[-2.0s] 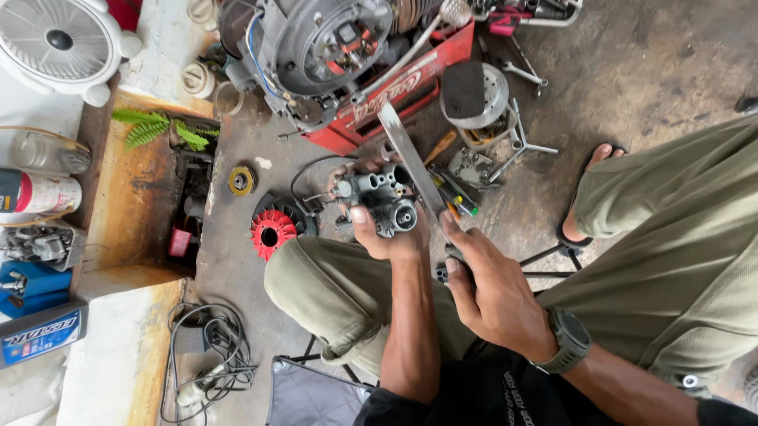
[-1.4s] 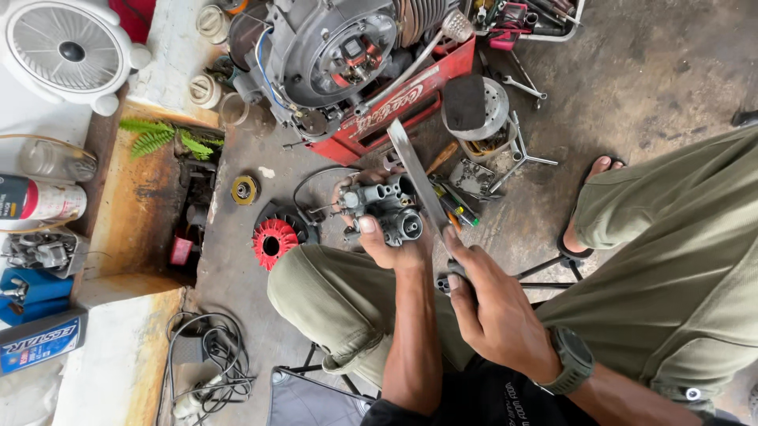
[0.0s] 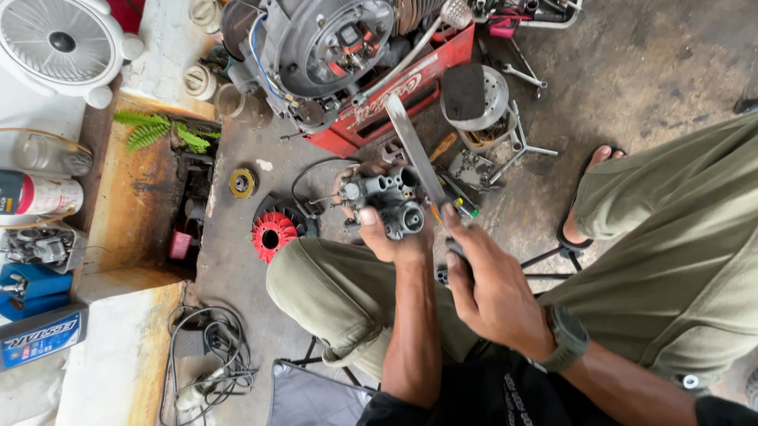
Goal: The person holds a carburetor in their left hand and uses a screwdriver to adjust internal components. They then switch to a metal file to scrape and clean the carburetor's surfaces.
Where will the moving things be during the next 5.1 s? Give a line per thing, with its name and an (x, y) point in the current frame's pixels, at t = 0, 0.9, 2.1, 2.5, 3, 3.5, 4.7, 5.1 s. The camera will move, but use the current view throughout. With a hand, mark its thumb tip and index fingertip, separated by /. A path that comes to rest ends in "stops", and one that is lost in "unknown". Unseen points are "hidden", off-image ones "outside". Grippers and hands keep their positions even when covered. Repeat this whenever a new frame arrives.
flat metal file with black and yellow handle: (430, 182) (430, 189) (427, 192) (428, 201) (429, 202) (430, 204) (425, 201) (420, 189)
right hand: (453, 258)/(444, 214) (453, 263)/(442, 219) (451, 267)/(442, 218) (449, 277)/(443, 227) (451, 278)/(442, 228) (450, 278)/(444, 228) (449, 277)/(440, 228) (448, 266)/(437, 220)

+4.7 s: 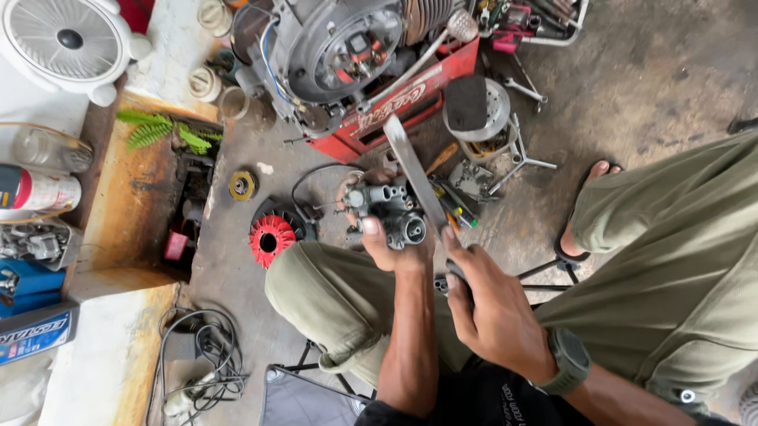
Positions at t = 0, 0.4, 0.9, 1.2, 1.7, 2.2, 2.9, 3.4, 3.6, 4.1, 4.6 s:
flat metal file with black and yellow handle: (430, 205) (426, 193) (424, 192) (420, 194) (420, 200) (421, 206) (420, 198) (497, 152) (482, 141) (466, 130) (479, 127)
left hand: (371, 220)/(359, 183) (368, 224)/(354, 185) (362, 222)/(355, 187) (362, 224)/(350, 184) (358, 225)/(351, 185) (362, 228)/(346, 187) (360, 225)/(351, 191) (346, 227)/(356, 183) (344, 229)/(358, 184) (346, 237)/(355, 188) (358, 217)/(366, 174)
right hand: (452, 281)/(444, 232) (451, 270)/(442, 224) (449, 271)/(437, 223) (446, 276)/(437, 225) (445, 276)/(436, 229) (446, 283)/(435, 233) (447, 276)/(437, 227) (485, 255)/(515, 198) (455, 238)/(441, 215) (433, 236)/(427, 230) (420, 232)/(421, 216)

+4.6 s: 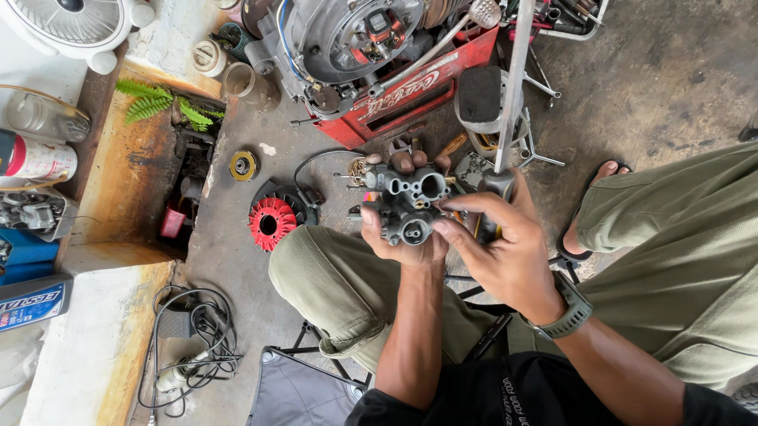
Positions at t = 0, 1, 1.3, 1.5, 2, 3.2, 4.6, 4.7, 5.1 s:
grey metal carburetor: (404, 202) (404, 180) (406, 182) (404, 186) (398, 199) (400, 201) (404, 214) (407, 214) (402, 227)
flat metal file with black and yellow handle: (510, 112) (478, 148) (460, 125) (466, 124) (483, 124) (487, 122) (490, 157) (469, 158) (555, 171)
left hand: (373, 201)/(383, 157) (378, 188)/(376, 159) (378, 186)/(380, 162) (375, 194)/(374, 169) (377, 223)/(360, 171) (392, 235)/(359, 179) (352, 241)/(373, 168) (352, 249)/(373, 166) (354, 281)/(370, 176)
right hand: (440, 219)/(443, 202) (476, 223)/(489, 193) (449, 187)/(451, 180) (450, 192)/(450, 183) (453, 200)/(446, 186) (455, 202)/(448, 186) (460, 245)/(457, 236) (444, 243)/(443, 233) (476, 255)/(463, 238)

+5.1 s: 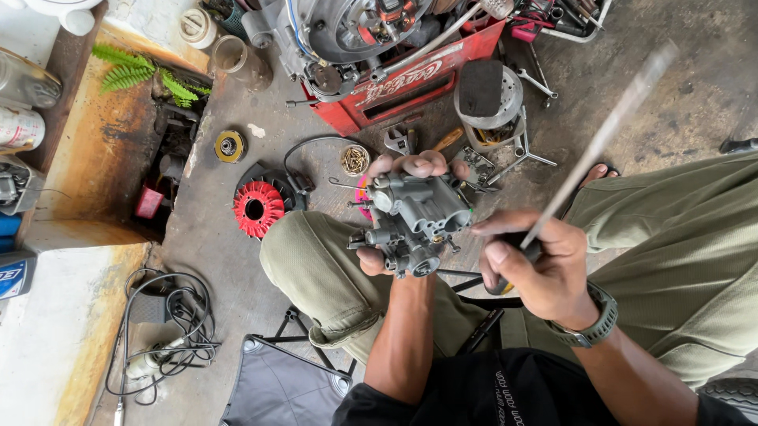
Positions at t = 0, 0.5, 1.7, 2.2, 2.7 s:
grey metal carburetor: (415, 219) (424, 216) (434, 199) (427, 196) (419, 192)
flat metal file with black and yellow handle: (580, 169) (527, 219) (549, 179) (545, 181) (529, 186)
left hand: (361, 273)/(384, 164) (371, 255)/(399, 154) (369, 200)/(437, 141) (359, 188)/(414, 146) (350, 185)/(408, 145)
right hand: (491, 251)/(478, 233) (458, 256)/(455, 242) (532, 233)/(528, 243) (523, 235)/(523, 186) (517, 242)/(514, 211)

